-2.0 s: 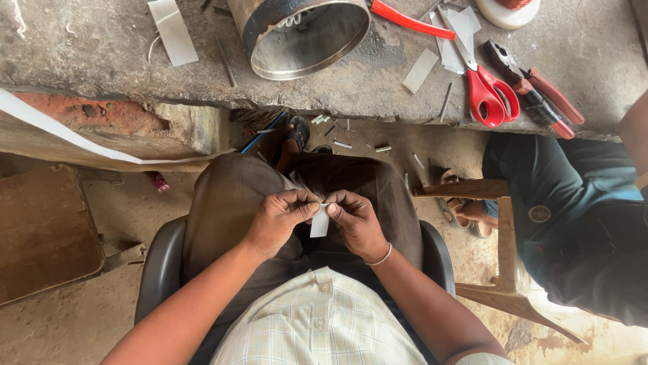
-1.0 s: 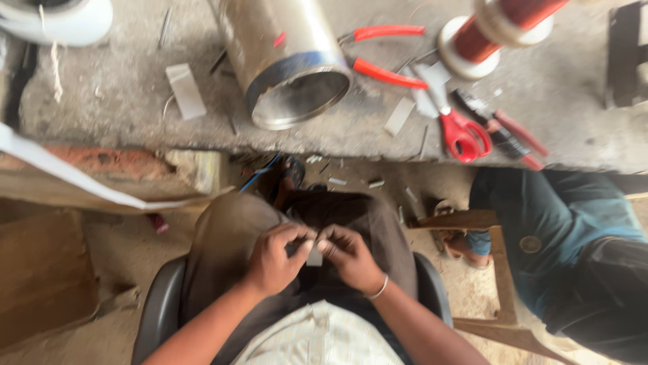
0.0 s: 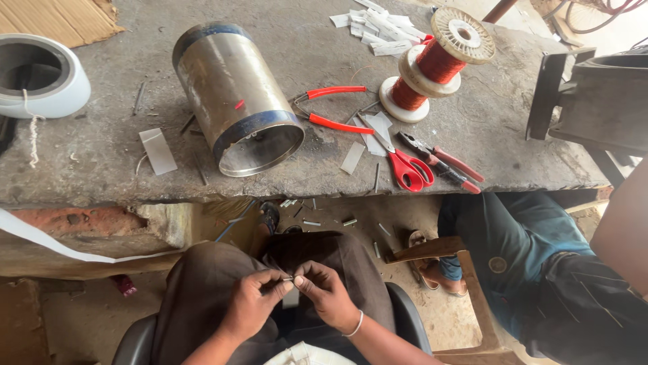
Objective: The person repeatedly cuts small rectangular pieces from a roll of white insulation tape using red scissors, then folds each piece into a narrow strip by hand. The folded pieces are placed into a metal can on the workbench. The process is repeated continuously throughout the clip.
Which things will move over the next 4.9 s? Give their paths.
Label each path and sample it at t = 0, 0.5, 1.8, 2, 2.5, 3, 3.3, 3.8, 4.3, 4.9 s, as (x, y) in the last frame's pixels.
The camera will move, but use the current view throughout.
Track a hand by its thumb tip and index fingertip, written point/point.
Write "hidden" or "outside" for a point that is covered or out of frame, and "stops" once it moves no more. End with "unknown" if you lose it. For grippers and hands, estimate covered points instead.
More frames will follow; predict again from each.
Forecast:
folded white insulation strip: (291, 295) (289, 286) (276, 293) (283, 295) (288, 290) (283, 280) (283, 280) (293, 293) (284, 302) (283, 300)
left hand: (294, 283)/(291, 276) (289, 284)/(286, 283) (276, 276)/(273, 274) (286, 281)/(284, 279) (285, 286)/(282, 278) (282, 287)/(279, 282) (278, 287)/(276, 284) (290, 284)/(290, 281) (287, 287)/(284, 286) (283, 283)/(280, 278)
right hand: (297, 278)/(297, 280) (294, 285)/(294, 284) (294, 280)/(292, 276) (293, 279)/(290, 278) (292, 282)/(294, 280) (287, 290)/(291, 281) (291, 291)/(293, 283) (294, 282)/(296, 282) (295, 288)/(296, 281) (289, 284)/(289, 283)

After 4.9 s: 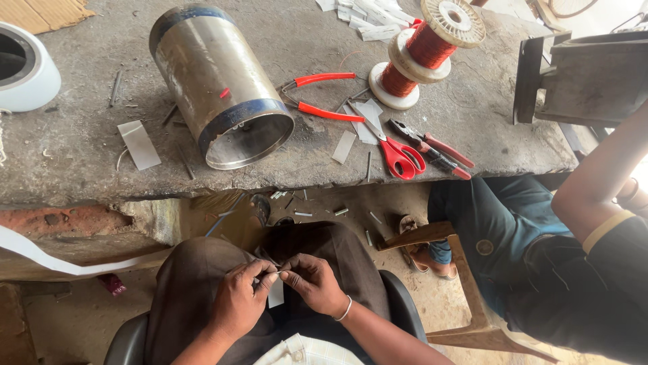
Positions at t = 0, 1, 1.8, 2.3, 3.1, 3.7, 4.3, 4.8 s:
folded white insulation strip: (275, 291) (282, 273) (282, 264) (274, 272) (262, 261) (263, 132) (262, 197) (260, 250)
left hand: (275, 274)/(272, 269) (263, 268)/(266, 267) (267, 262)/(268, 257) (272, 269)/(272, 263) (257, 253)/(258, 249) (249, 241)/(249, 232) (262, 252)/(258, 238) (256, 260)/(260, 233)
right hand: (281, 275)/(281, 274) (297, 273)/(299, 270) (293, 263)/(293, 258) (279, 281)/(279, 270) (270, 280)/(256, 269) (272, 156)/(262, 138) (269, 147)/(260, 133) (275, 271)/(262, 261)

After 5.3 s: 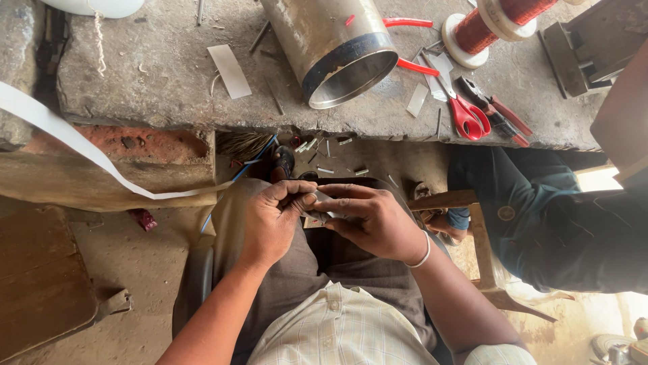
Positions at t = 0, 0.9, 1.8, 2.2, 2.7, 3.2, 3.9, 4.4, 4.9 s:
left hand: (311, 197)/(313, 189) (312, 189)/(308, 174) (315, 192)/(311, 175) (316, 195)/(312, 176) (315, 198)/(310, 177) (312, 202)/(310, 187) (311, 207)/(309, 193) (310, 204)/(309, 192) (299, 201)/(297, 190)
right hand: (329, 225)/(316, 206) (347, 97)/(339, 74) (333, 80)/(334, 71) (338, 84)/(344, 78) (339, 75)/(343, 73) (330, 71)/(336, 64) (333, 66)/(344, 61) (357, 100)/(365, 92) (441, 64)/(444, 44)

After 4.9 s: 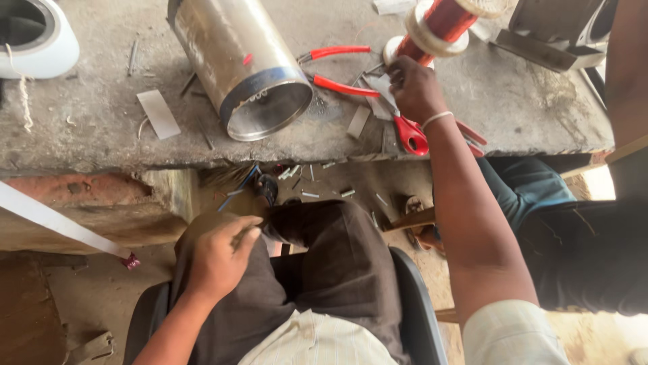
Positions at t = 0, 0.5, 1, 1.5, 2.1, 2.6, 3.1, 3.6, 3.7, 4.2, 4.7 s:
creased white insulation piece: (159, 114) (159, 114) (177, 148) (289, 234) (292, 231) (286, 246) (290, 251) (288, 249) stops
plain white insulation piece: (381, 87) (375, 83) (414, 140) (303, 238) (301, 236) (295, 249) (296, 251) (294, 249) stops
left hand: (256, 230)/(256, 219) (160, 178)/(152, 165) (180, 170)/(180, 141) (277, 255)/(289, 225) (277, 260)/(293, 229) (283, 241)/(280, 225) (286, 246)/(284, 228) (284, 241)/(282, 228) stops
right hand: (389, 84)/(389, 66) (371, 92)/(369, 73) (418, 133)/(424, 132) (311, 234)/(307, 235) (300, 239)/(299, 233) (300, 242)/(290, 246) (297, 248)/(286, 249) (291, 259)/(284, 252) stops

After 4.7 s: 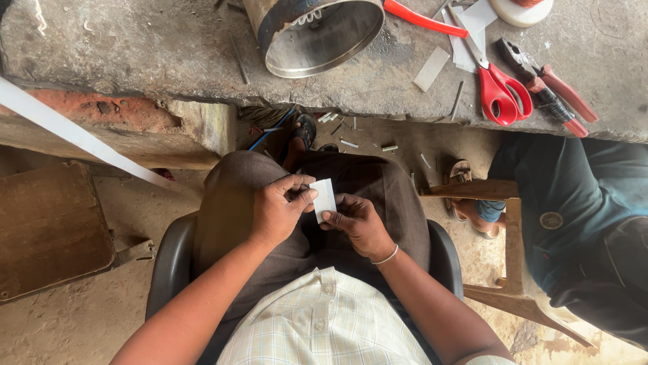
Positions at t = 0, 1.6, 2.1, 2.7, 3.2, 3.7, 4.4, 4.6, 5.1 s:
creased white insulation piece: (322, 201) (324, 180) (325, 170) (315, 165) (321, 171) (319, 171) (317, 171) (320, 172) (333, 185)
plain white insulation piece: (329, 201) (331, 183) (328, 172) (317, 164) (322, 172) (321, 172) (319, 172) (321, 173) (331, 187)
red-handled scissors: (493, 81) (498, 77) (390, 214) (341, 226) (336, 228) (336, 229) (338, 228) (339, 228) (343, 223)
left hand: (317, 191)/(316, 180) (322, 182)/(322, 184) (316, 176)/(317, 175) (308, 165)/(304, 166) (313, 172)/(311, 170) (312, 173)/(310, 170) (312, 172)/(310, 170) (316, 174)/(314, 174) (328, 185)/(326, 187)
right hand: (324, 214)/(320, 205) (509, 90)/(520, 75) (412, 230)/(395, 201) (350, 254)/(342, 228) (342, 257)/(333, 237) (342, 257)/(332, 237) (340, 251)/(334, 243) (340, 251)/(335, 240) (344, 247)/(340, 237)

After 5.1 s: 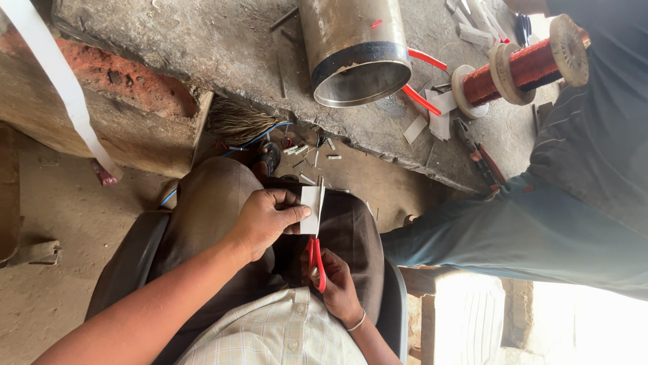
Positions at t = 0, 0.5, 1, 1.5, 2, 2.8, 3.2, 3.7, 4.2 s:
creased white insulation piece: (310, 210) (305, 207) (308, 210) (302, 207) (233, 36) (234, 41) stops
plain white insulation piece: (314, 210) (309, 208) (312, 211) (331, 221) (306, 231) (290, 248) stops
red-handled scissors: (315, 245) (370, 235) (456, 138) stops
left hand: (312, 207)/(309, 209) (306, 207)/(310, 206) (309, 212)/(315, 206) (299, 208)/(301, 180) (235, 33)/outside (300, 228)/(300, 218) stops
right hand: (309, 270)/(304, 261) (365, 244)/(364, 230) (454, 153)/(460, 144) (328, 229)/(334, 201) (305, 232)/(308, 207) (296, 238)/(298, 233) (299, 238)/(299, 233) (300, 234)/(297, 227) (302, 233)/(299, 229)

